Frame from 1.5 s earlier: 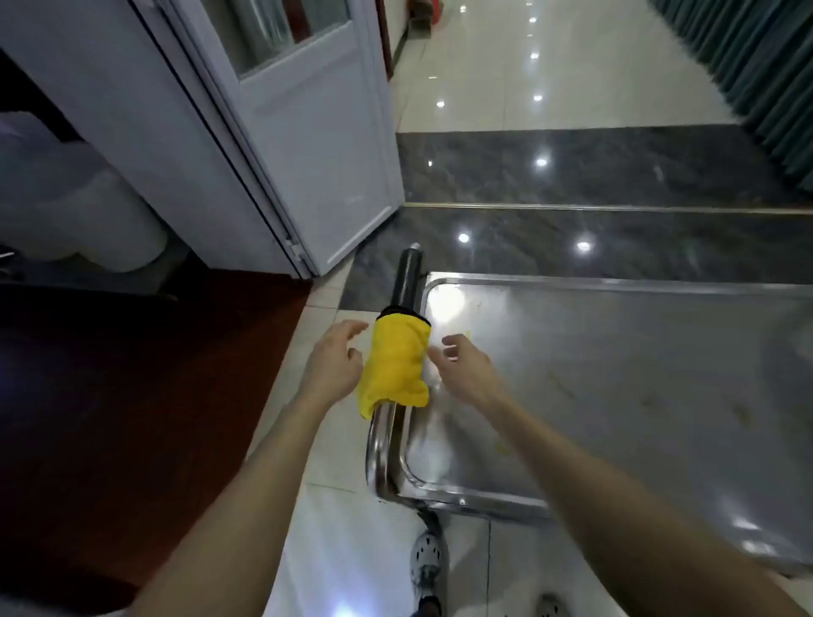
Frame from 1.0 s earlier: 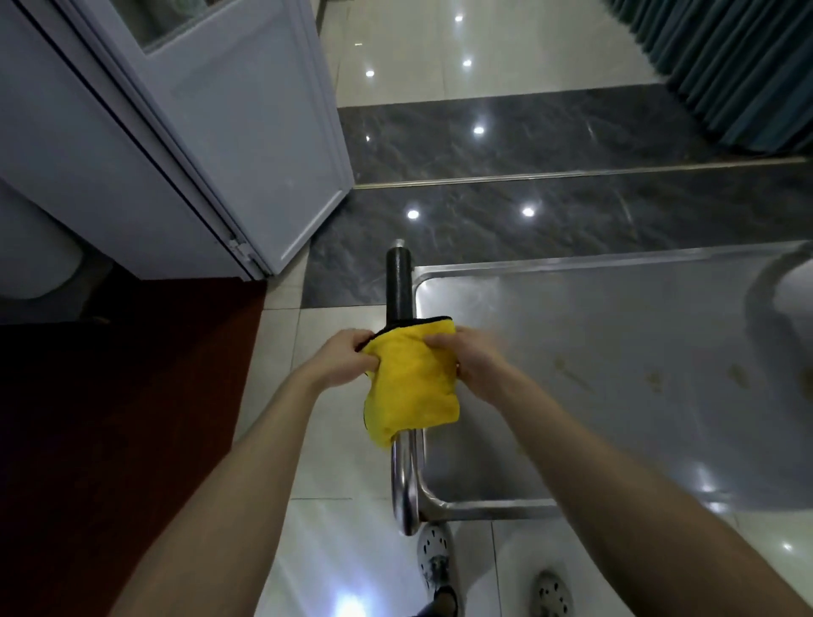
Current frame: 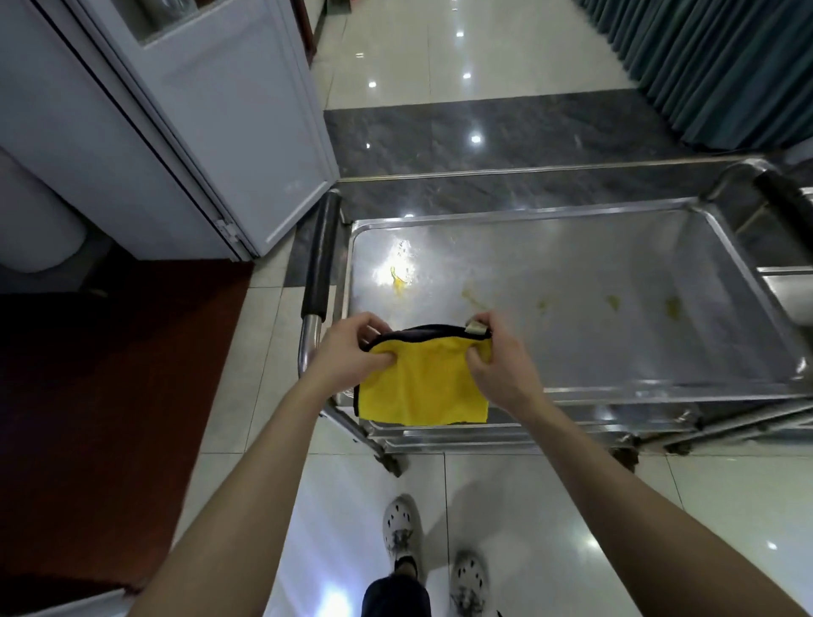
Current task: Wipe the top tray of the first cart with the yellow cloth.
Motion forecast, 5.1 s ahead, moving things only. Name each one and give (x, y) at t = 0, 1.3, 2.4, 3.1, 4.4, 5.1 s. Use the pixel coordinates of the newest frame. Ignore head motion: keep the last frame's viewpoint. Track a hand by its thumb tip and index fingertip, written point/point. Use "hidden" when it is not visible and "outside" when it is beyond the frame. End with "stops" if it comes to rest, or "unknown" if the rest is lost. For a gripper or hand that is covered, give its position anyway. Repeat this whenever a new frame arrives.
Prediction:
yellow cloth with black trim: (423, 378) (442, 361) (417, 357) (373, 270) (517, 357) (464, 248)
left hand: (394, 360)/(391, 336) (328, 313)/(331, 268) (327, 311)/(330, 267) (324, 307)/(325, 265) (439, 331)/(440, 279) (437, 331)/(433, 275)
right hand: (474, 349)/(469, 326) (411, 371)/(429, 336) (400, 383)/(392, 345) (348, 282)/(356, 259) (491, 371)/(500, 334) (442, 261)/(446, 240)

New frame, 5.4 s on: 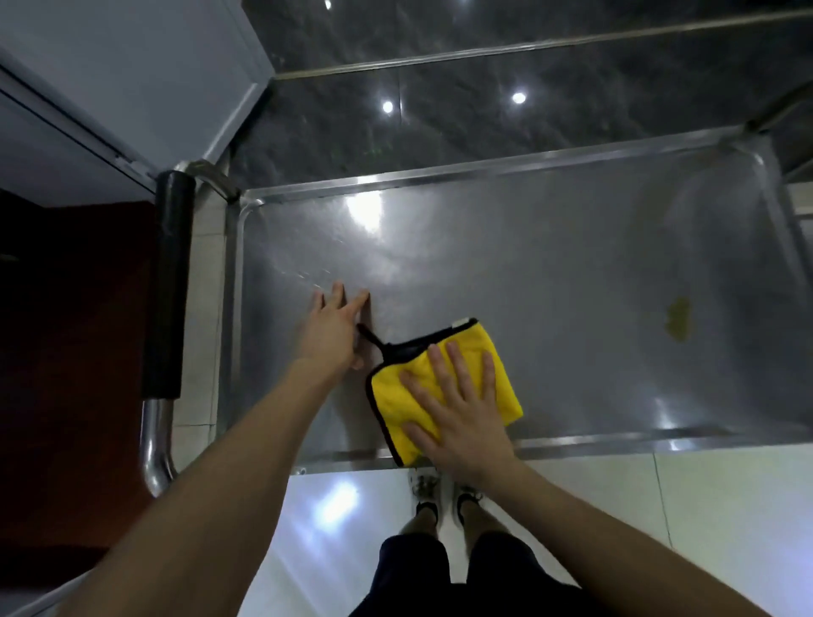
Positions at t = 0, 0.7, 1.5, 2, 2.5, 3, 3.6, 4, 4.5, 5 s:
yellow cloth with black trim: (442, 388) (431, 324) (598, 379) (699, 314) (697, 180) (545, 192) (541, 183) (593, 347) (734, 329) (678, 161)
left hand: (365, 365)/(364, 283) (362, 352)/(362, 281) (519, 377)/(511, 307) (526, 409)/(503, 306) (525, 400)/(509, 299) (527, 396)/(515, 296) (525, 393)/(511, 295) (529, 404)/(513, 301) (530, 407)/(511, 305) (528, 397)/(513, 296)
right hand: (407, 421)/(408, 370) (394, 352)/(399, 308) (559, 407)/(571, 349) (647, 328)/(668, 282) (658, 187)/(676, 157) (521, 218)/(515, 182) (511, 204)/(512, 169) (556, 363)/(563, 322) (688, 339)/(709, 294) (636, 171)/(651, 138)

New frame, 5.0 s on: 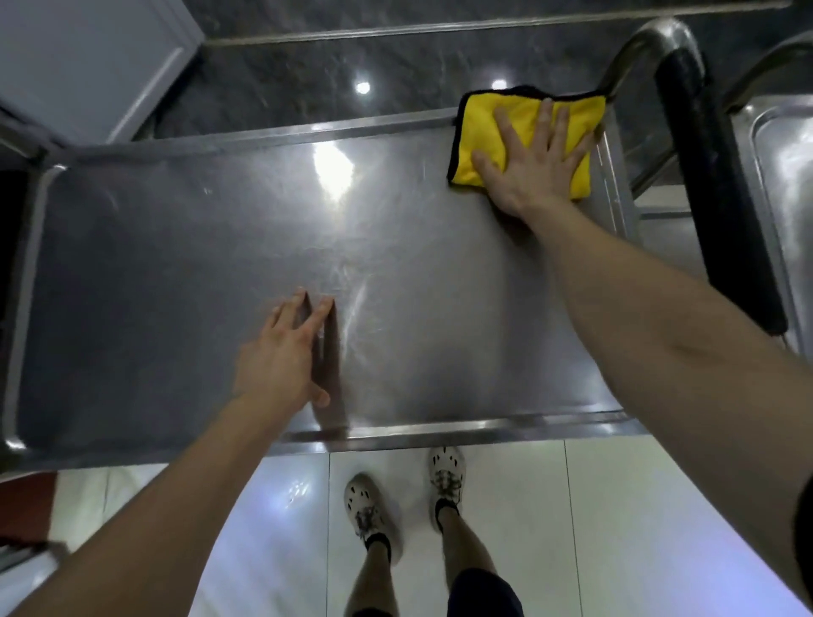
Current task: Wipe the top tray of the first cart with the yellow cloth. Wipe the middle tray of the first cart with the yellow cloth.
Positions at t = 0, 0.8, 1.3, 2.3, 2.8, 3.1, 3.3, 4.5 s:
yellow cloth with black trim: (525, 142) (371, 395) (348, 257) (198, 409) (147, 187) (128, 324) (132, 372) outside
left hand: (336, 395)/(325, 283) (302, 387)/(312, 305) (188, 439)/(170, 334) (103, 496)/(64, 382) (106, 460)/(63, 364) (87, 467)/(41, 400) outside outside/(170, 614)
right hand: (477, 152)/(503, 117) (322, 421)/(338, 371) (296, 269)/(328, 224) (161, 451)/(161, 399) (91, 212)/(120, 171) (93, 370)/(92, 325) (99, 422)/(92, 372) (187, 596)/(198, 570)

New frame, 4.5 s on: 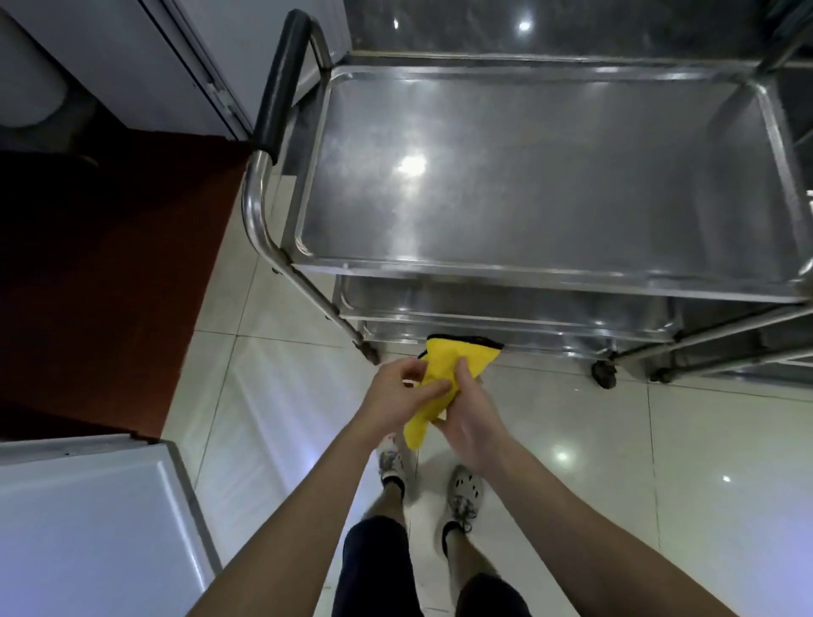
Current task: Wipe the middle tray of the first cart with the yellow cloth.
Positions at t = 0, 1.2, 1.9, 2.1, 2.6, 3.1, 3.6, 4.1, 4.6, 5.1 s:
yellow cloth with black trim: (445, 379) (399, 309) (392, 311) (411, 285) (377, 272) (405, 256) (380, 282) (463, 283) (406, 262) (491, 279)
left hand: (445, 382)/(440, 375) (374, 294)/(367, 281) (321, 272)/(318, 293) (324, 271)/(320, 292) (320, 270)/(319, 289) (326, 279)/(324, 292) (325, 281)/(324, 295) (325, 283)/(326, 297) (326, 282)/(327, 297) (411, 304)/(406, 297)
right hand: (461, 358)/(443, 362) (419, 297)/(441, 275) (361, 321)/(382, 292) (380, 286)/(402, 260) (348, 282)/(357, 254) (371, 261)/(388, 233) (355, 292)/(360, 268) (425, 282)/(448, 253) (382, 267)/(388, 244) (461, 279)/(476, 255)

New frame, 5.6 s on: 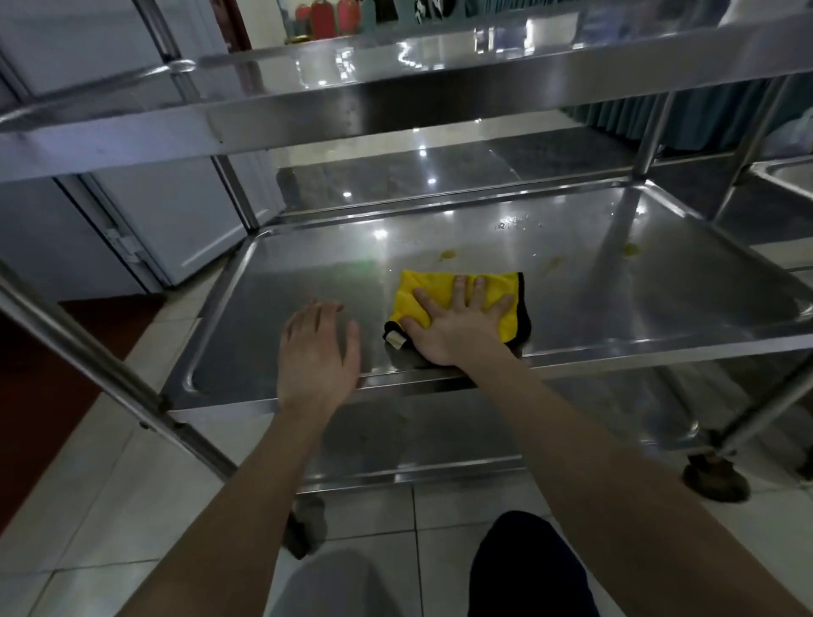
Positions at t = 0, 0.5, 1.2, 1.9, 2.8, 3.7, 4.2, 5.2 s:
yellow cloth with black trim: (457, 310) (503, 272) (509, 266) (581, 288) (607, 261) (530, 263) (655, 287) (572, 296)
left hand: (347, 323)/(335, 313) (339, 316)/(323, 305) (349, 329)/(328, 309) (327, 315)/(321, 314) (467, 318)/(452, 305) (466, 315)/(452, 306) (471, 316)/(453, 302) (464, 299)/(455, 297)
right hand: (406, 317)/(424, 285) (459, 276)/(470, 253) (468, 269)/(479, 247) (541, 293)/(545, 264) (556, 261)/(566, 240) (500, 273)/(496, 252) (604, 286)/(606, 262) (532, 307)/(527, 278)

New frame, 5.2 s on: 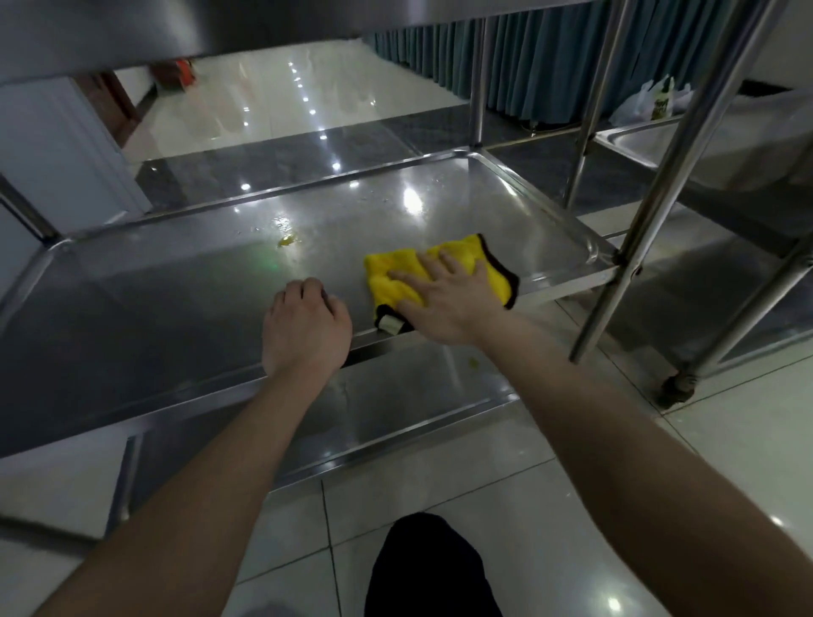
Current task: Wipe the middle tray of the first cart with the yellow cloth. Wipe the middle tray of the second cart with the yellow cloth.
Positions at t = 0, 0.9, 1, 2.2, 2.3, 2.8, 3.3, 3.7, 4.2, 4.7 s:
yellow cloth with black trim: (438, 280) (219, 313) (197, 340) (16, 431) (45, 428) (5, 436) hidden hidden outside outside
left hand: (326, 299)/(320, 296) (67, 362)/(55, 340) (57, 361)/(59, 341) outside outside outside unknown
right hand: (397, 298)/(395, 266) (151, 342)/(170, 304) (139, 371)/(145, 332) outside (31, 481)/(6, 422) outside/(17, 403) unknown

